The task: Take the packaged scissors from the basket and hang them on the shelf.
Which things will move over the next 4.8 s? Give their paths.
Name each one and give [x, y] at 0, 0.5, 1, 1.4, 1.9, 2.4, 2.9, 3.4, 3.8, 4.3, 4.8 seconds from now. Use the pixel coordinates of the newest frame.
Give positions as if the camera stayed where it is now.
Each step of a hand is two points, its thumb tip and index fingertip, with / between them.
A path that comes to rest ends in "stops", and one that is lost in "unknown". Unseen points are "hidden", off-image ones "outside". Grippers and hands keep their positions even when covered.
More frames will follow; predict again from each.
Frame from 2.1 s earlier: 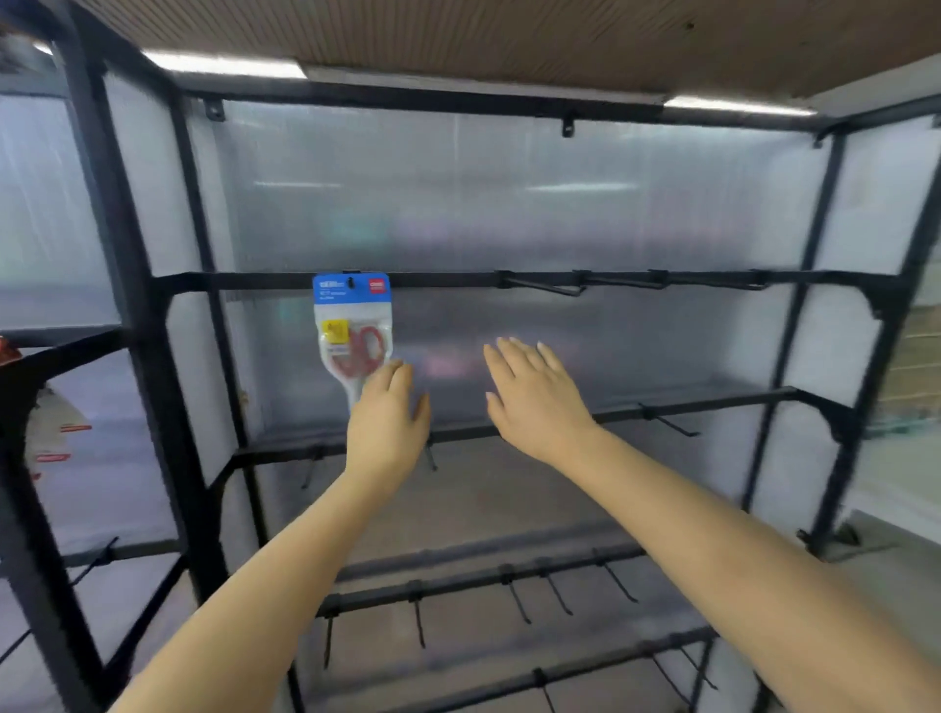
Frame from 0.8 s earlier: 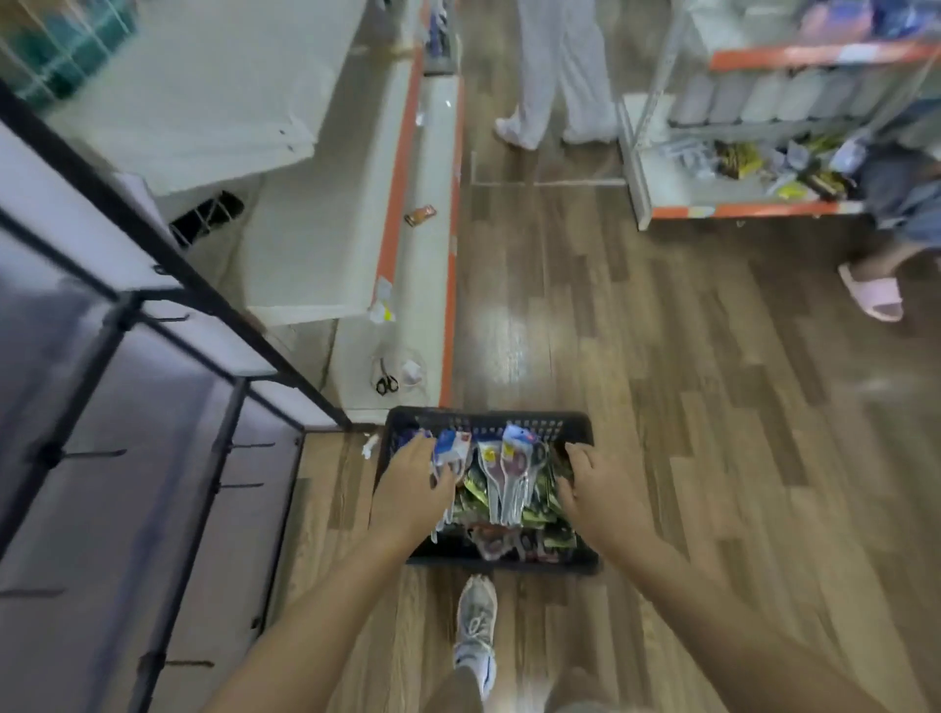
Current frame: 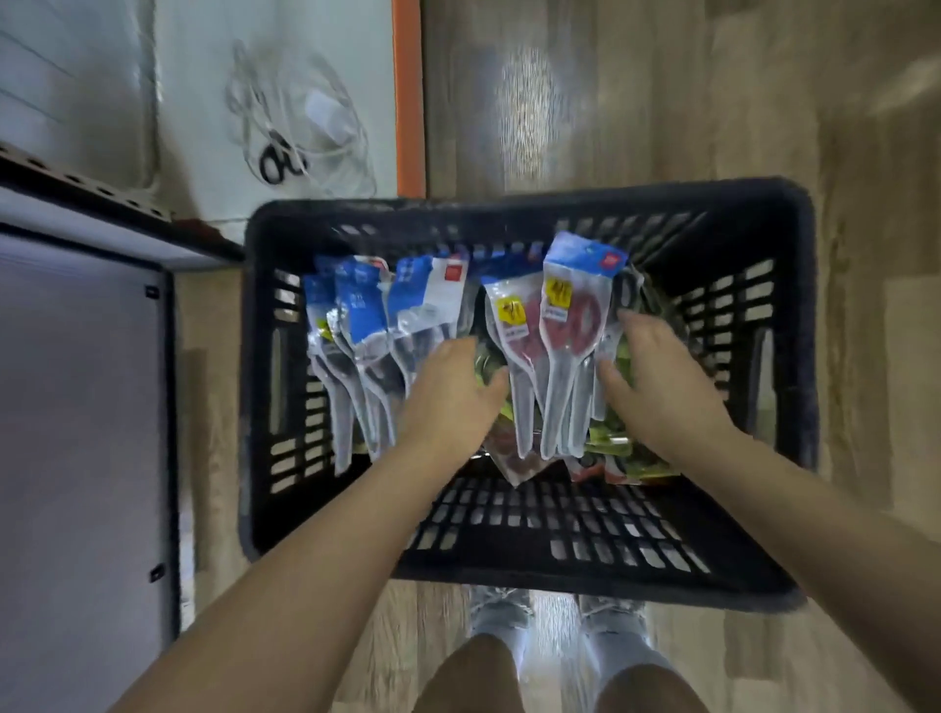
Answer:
packaged red-handled scissors: [573, 323] [575, 322] [591, 332] [612, 314] hidden hidden hidden hidden hidden hidden hidden
packaged red-handled scissors: [518, 338] [519, 331] [516, 332] [456, 307] hidden hidden hidden hidden hidden hidden hidden
left hand: [504, 360]/[479, 350] [528, 310]/[499, 313] [502, 318]/[498, 331] [442, 308]/[438, 312] unknown
right hand: [597, 351]/[609, 309] [544, 311]/[597, 278] [587, 322]/[600, 305] [612, 282]/[599, 283] unknown

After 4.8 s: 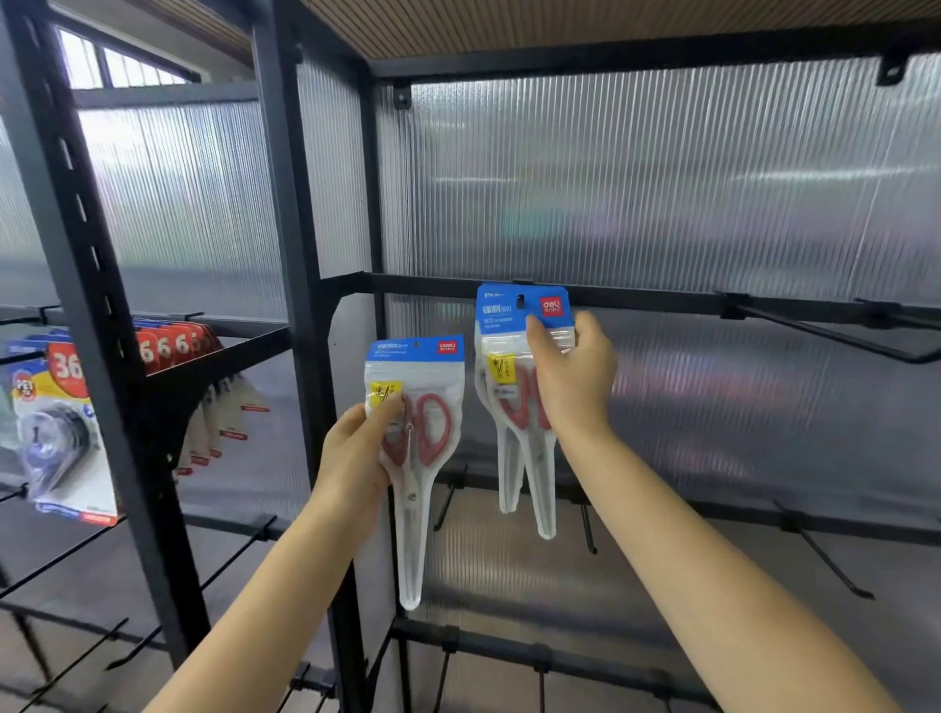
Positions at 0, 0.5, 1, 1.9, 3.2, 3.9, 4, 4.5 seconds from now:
packaged red-handled scissors: [526, 391] [520, 383] [518, 335] hidden hidden hidden hidden hidden
packaged red-handled scissors: [416, 441] [431, 448] [480, 463] [521, 399] [523, 385] [517, 390] [517, 390] hidden
left hand: [397, 396]/[408, 399] [413, 402]/[425, 405] [470, 423]/[470, 441] [485, 385]/[487, 392] [501, 372]/[482, 341] outside outside unknown
right hand: [531, 318]/[539, 332] [532, 316]/[575, 302] [518, 377]/[523, 377] [535, 286]/[539, 287] [557, 343]/[559, 288] outside outside unknown

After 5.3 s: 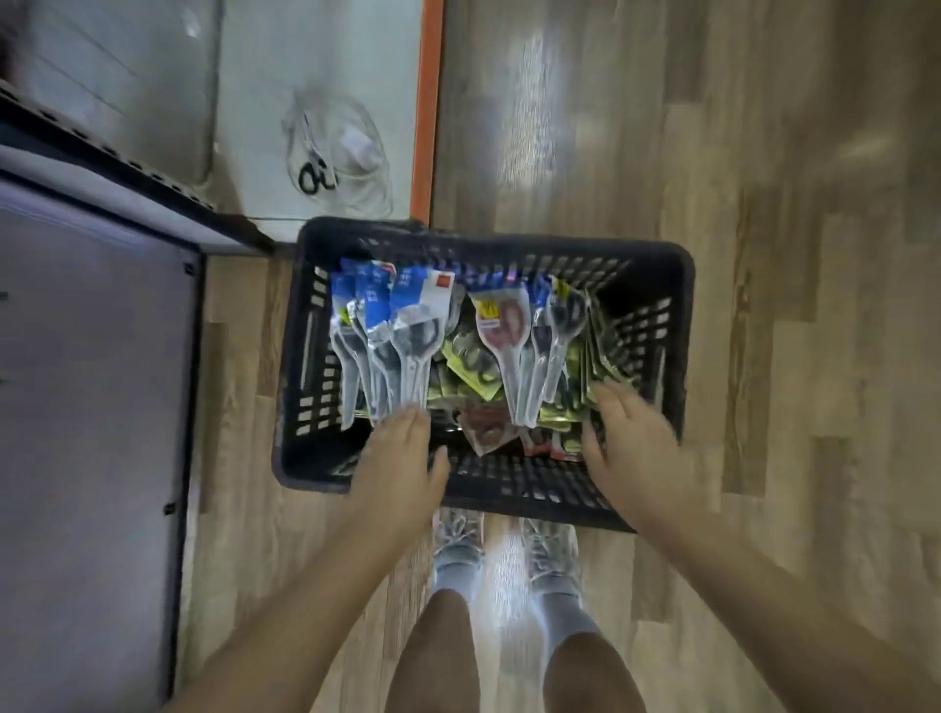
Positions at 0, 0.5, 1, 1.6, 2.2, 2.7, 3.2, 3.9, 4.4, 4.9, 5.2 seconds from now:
packaged red-handled scissors: [503, 331] [503, 331] [501, 327] [480, 325] [468, 328] [424, 333] hidden hidden hidden hidden hidden
packaged black scissors with yellow sticker: [565, 323] [565, 323] [560, 320] [559, 317] [540, 325] [535, 324] hidden hidden hidden hidden hidden
left hand: [445, 436]/[425, 394] [503, 341]/[480, 335] [515, 327]/[483, 326] [487, 327]/[471, 319] [467, 310]/[468, 309] [421, 304]/[424, 306] unknown
right hand: [592, 435]/[600, 397] [563, 327]/[574, 301] [541, 314]/[562, 299] [538, 311]/[576, 299] [547, 300]/[548, 296] [546, 290]/[543, 287] unknown

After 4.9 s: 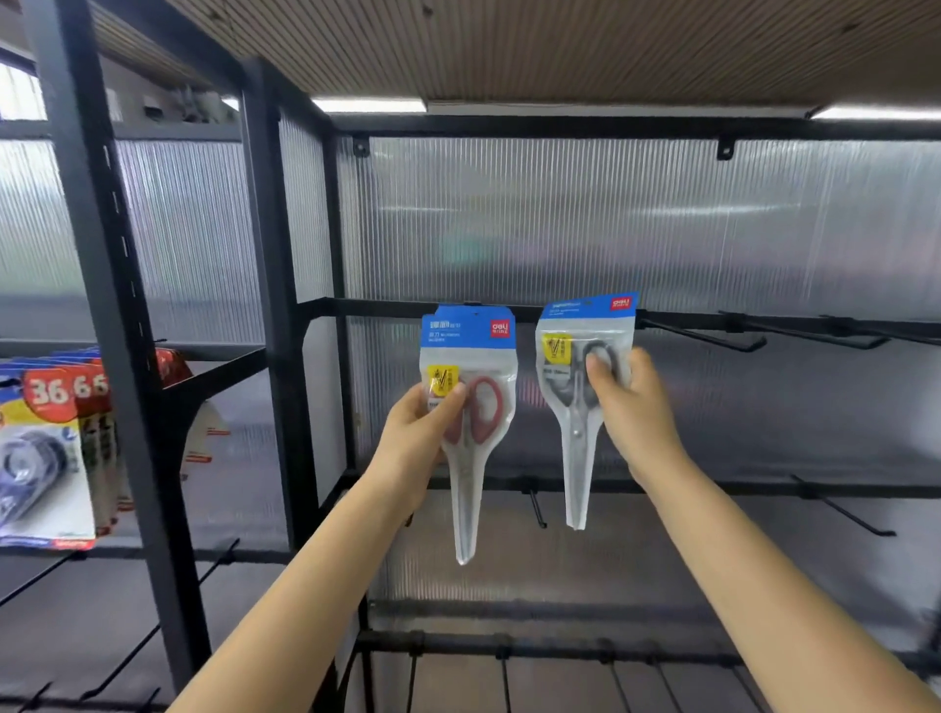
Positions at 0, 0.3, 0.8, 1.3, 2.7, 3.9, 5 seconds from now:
packaged red-handled scissors: [468, 415] [473, 402] stops
packaged black scissors with yellow sticker: [582, 387] [581, 368] [577, 363] [584, 363] [525, 319] [524, 344] [706, 467]
left hand: [460, 388]/[467, 393] [461, 357]/[468, 381] [462, 334]/[458, 377] [461, 330]/[460, 373] [461, 324]/[449, 377] [461, 346]/[435, 380] [695, 502]/[708, 512]
right hand: [591, 351]/[591, 355] [591, 331]/[591, 333] [587, 330]/[586, 332] [595, 329]/[594, 333] [519, 294]/[535, 294] [529, 318]/[535, 318] [735, 419]/[740, 410]

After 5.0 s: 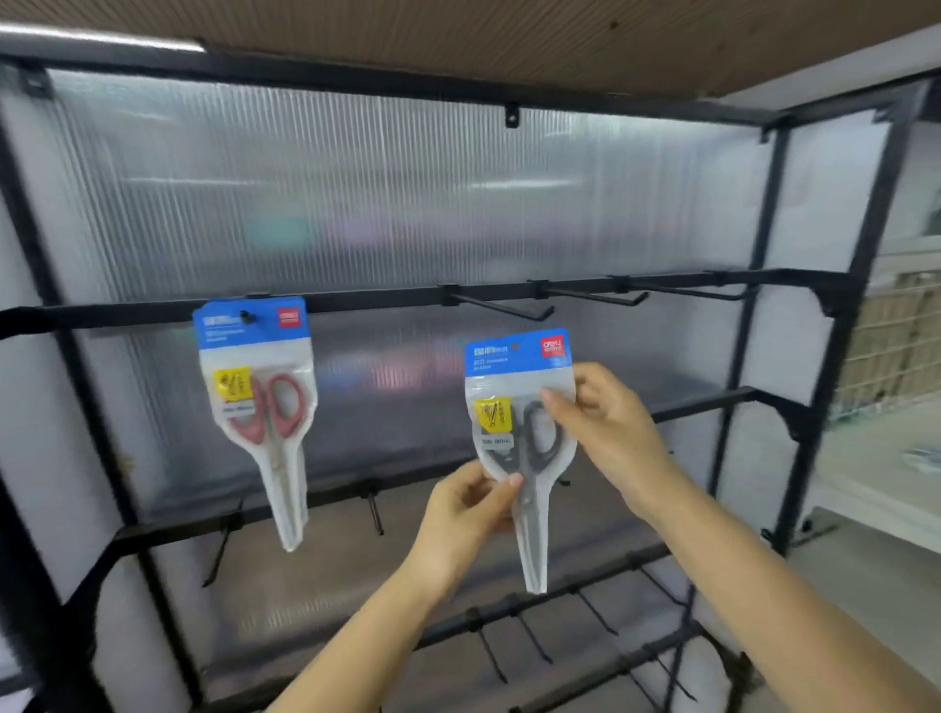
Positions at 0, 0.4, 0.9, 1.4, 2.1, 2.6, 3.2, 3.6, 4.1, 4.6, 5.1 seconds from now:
packaged black scissors with yellow sticker: [523, 438] [558, 439] [556, 407] [523, 394] [456, 358] stops
left hand: [515, 477]/[528, 483] [539, 480]/[550, 482] [547, 445]/[552, 447] [500, 396]/[508, 418] [437, 359]/[440, 377] [441, 369]/[411, 357] outside/[896, 661] outside outside outside outside
right hand: [537, 390]/[539, 380] [589, 328]/[601, 332] [573, 300]/[588, 303] [535, 311]/[539, 305] [470, 302]/[473, 290] [544, 345]/[544, 313] outside outside outside outside outside

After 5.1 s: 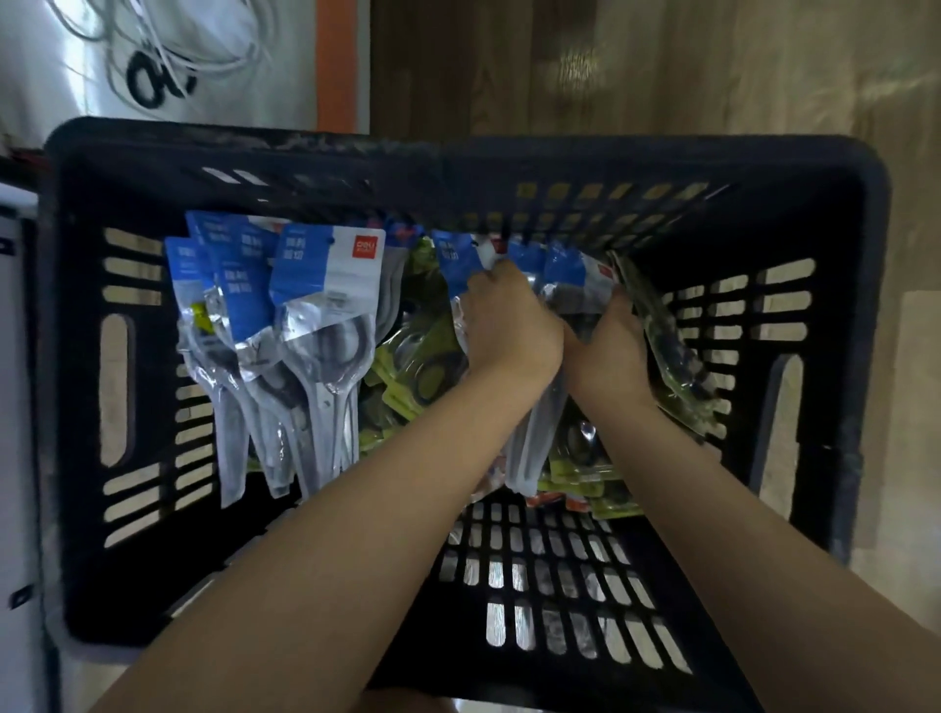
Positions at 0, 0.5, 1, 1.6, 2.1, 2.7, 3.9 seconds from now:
black scissors in blue-and-white pack: [566, 316] [568, 329] [538, 359] hidden hidden hidden hidden
black scissors in blue-and-white pack: [470, 294] [486, 290] [474, 322] hidden hidden hidden hidden
left hand: [527, 300]/[509, 272] [523, 281]/[504, 263] [469, 309]/[467, 302] unknown
right hand: [550, 309]/[605, 278] [543, 327]/[608, 289] [546, 346]/[578, 317] unknown

